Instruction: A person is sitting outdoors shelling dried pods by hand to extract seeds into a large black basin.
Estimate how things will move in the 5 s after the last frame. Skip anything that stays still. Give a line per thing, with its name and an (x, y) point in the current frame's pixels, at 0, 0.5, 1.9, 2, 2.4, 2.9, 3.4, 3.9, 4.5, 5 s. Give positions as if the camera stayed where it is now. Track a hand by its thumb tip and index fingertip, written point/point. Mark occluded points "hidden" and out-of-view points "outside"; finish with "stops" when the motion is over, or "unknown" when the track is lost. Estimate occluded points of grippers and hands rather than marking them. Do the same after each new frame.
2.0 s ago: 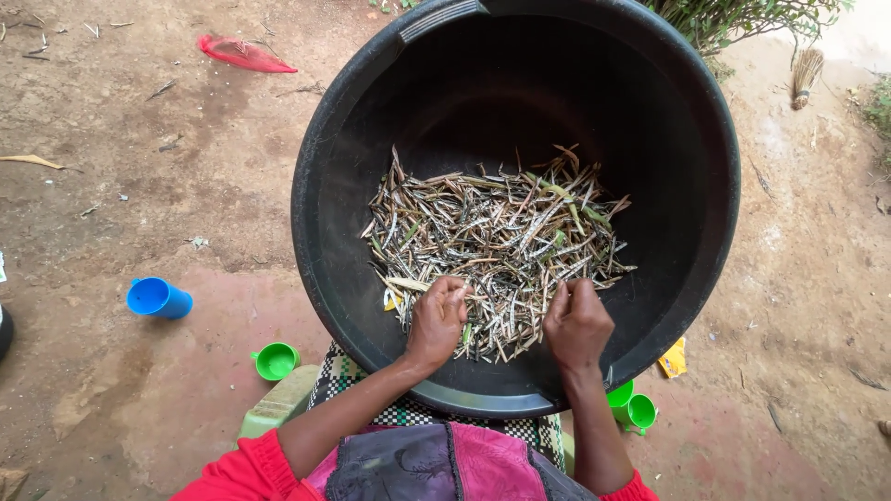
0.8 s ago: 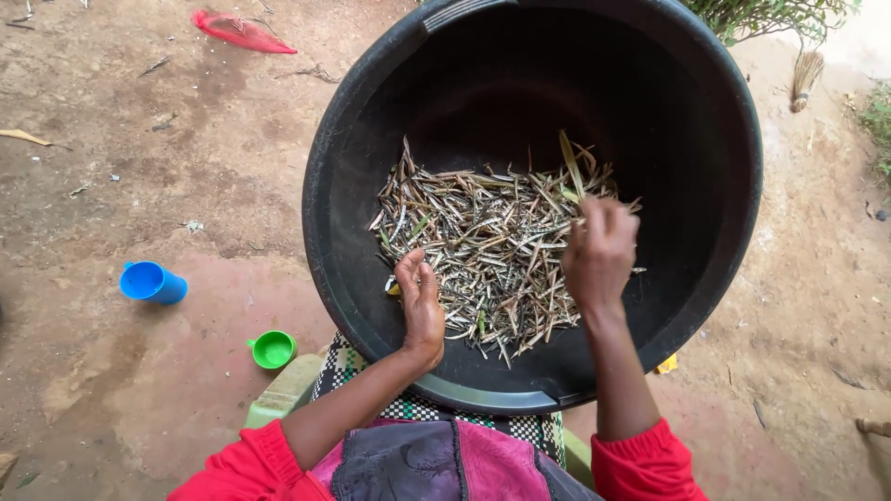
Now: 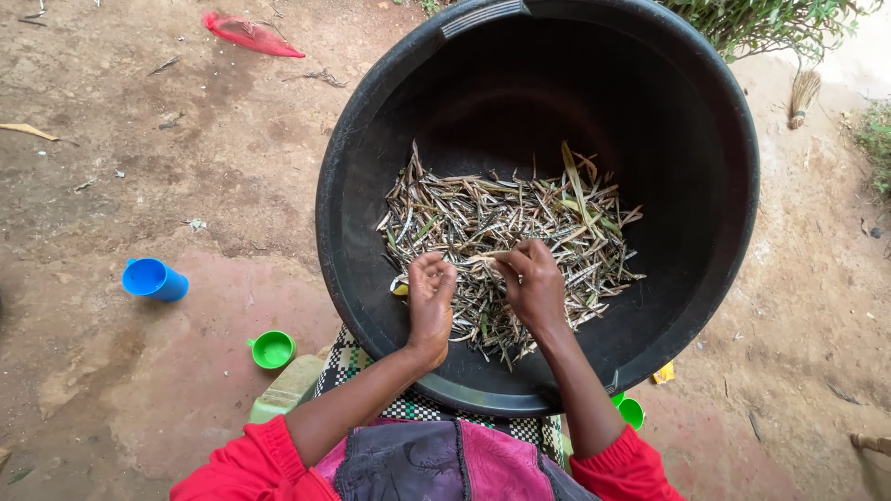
pale dried pod: (473, 260) (471, 309) hidden hidden hidden hidden hidden hidden hidden hidden
left hand: (450, 266)/(438, 255) (473, 287)/(474, 289) (442, 279)/(428, 255) (442, 280)/(428, 256) (440, 278)/(427, 255) (487, 289)/(484, 290) (492, 295)/(492, 294) (493, 297)/(488, 292) (491, 295)/(486, 289) (489, 297)/(491, 285)
right hand: (496, 263)/(498, 263) (477, 315)/(469, 316) (581, 228)/(587, 209) (559, 240)/(555, 236) (489, 245)/(484, 248) (485, 302)/(478, 303) (490, 309)/(485, 316) (492, 307)/(491, 311) (491, 310)/(488, 310) (498, 306)/(492, 311)

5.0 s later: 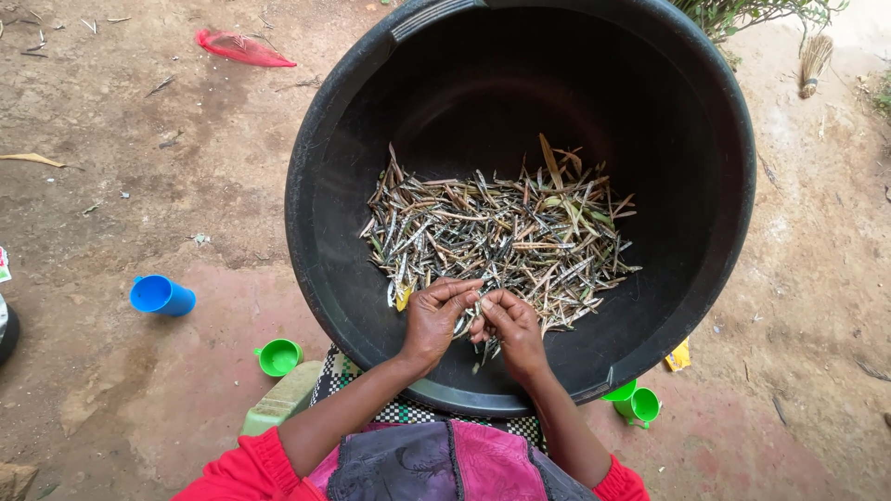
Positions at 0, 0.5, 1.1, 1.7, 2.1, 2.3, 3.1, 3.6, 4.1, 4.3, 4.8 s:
thin dried pod: hidden hidden hidden (464, 299) (471, 291) (475, 293) (462, 289) (458, 288) (457, 289) (448, 287) (412, 275)
left hand: (475, 293)/(476, 281) (475, 293)/(472, 288) (438, 275)/(435, 279) (466, 284)/(468, 293) (473, 290)/(474, 283) (476, 292)/(475, 280) (460, 282)/(463, 280) (468, 286)/(469, 283) (466, 285)/(469, 284) (458, 281)/(461, 281) (424, 277)/(426, 267)
right hand: (484, 302)/(478, 307) (477, 300)/(479, 298) (462, 219)/(465, 225) (472, 302)/(465, 312) (476, 301)/(468, 294) (474, 303)/(471, 299) (459, 313)/(462, 300) (471, 308)/(467, 314) (474, 305)/(471, 311) (469, 312)/(466, 307) (479, 301)/(474, 297)

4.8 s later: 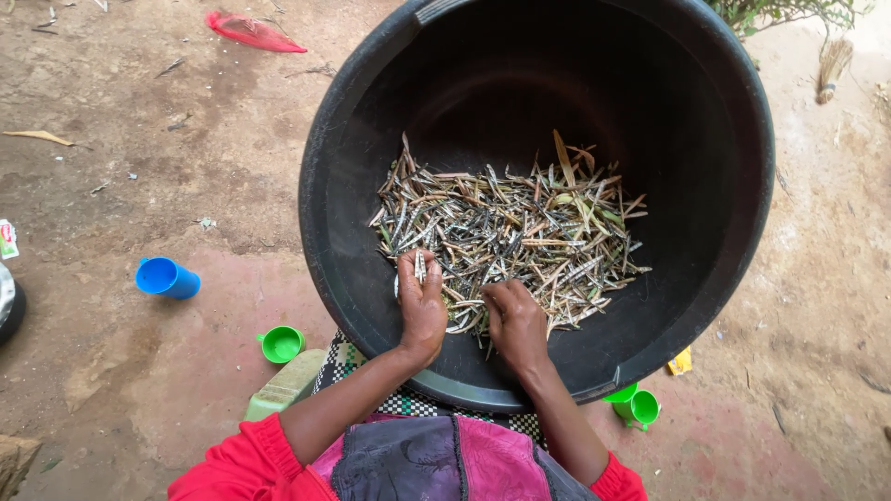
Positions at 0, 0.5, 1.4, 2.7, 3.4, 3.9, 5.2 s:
handful of dried pod husks: hidden hidden hidden (518, 262) (538, 228) (576, 226) hidden
left hand: (433, 269)/(434, 260) (431, 266)/(410, 221) (447, 263)/(441, 249) (436, 259)/(436, 254) (435, 259)/(438, 254) (437, 260)/(439, 254) (456, 270)/(453, 256)
right hand: (486, 296)/(481, 292) (485, 264)/(485, 266) (475, 318)/(472, 283) (532, 274)/(530, 244) (544, 247)/(546, 247) (477, 316)/(476, 319) (559, 259)/(582, 236)

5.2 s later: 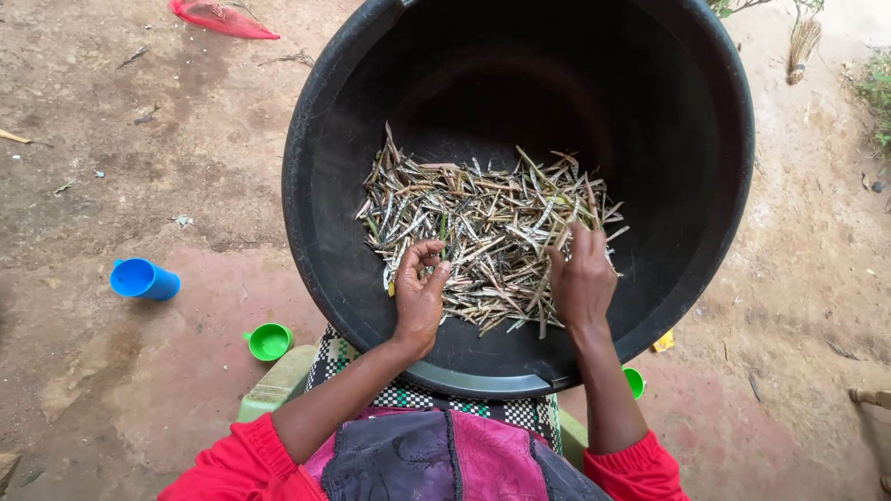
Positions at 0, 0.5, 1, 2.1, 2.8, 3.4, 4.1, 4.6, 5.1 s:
left hand: (445, 262)/(441, 247) (444, 264)/(444, 250) (447, 267)/(446, 251) (439, 260)/(425, 235) (466, 274)/(465, 276) (475, 274)/(470, 270) (475, 273)/(473, 276) (483, 282)/(476, 275) (454, 264)/(452, 262)
right hand: (547, 247)/(569, 223) (481, 288)/(478, 285) (444, 330)/(471, 332) (473, 297)/(477, 295) (468, 291)/(467, 291) (472, 286)/(469, 287) (485, 288)/(482, 298) (483, 295)/(485, 295) (483, 289)/(476, 285)

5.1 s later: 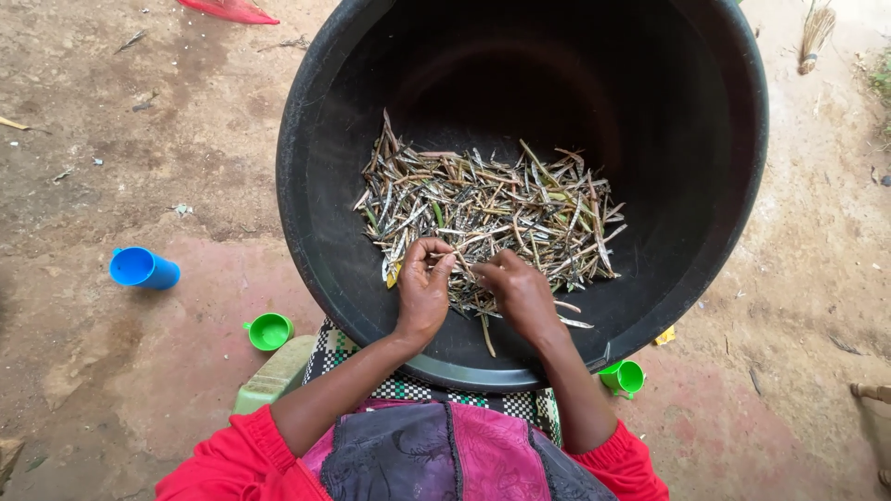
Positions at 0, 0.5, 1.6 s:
left hand: (450, 254)/(449, 251) (458, 257)/(457, 247) (477, 272)/(476, 259)
right hand: (480, 280)/(474, 275) (497, 277)/(498, 279) (478, 281)/(464, 295)

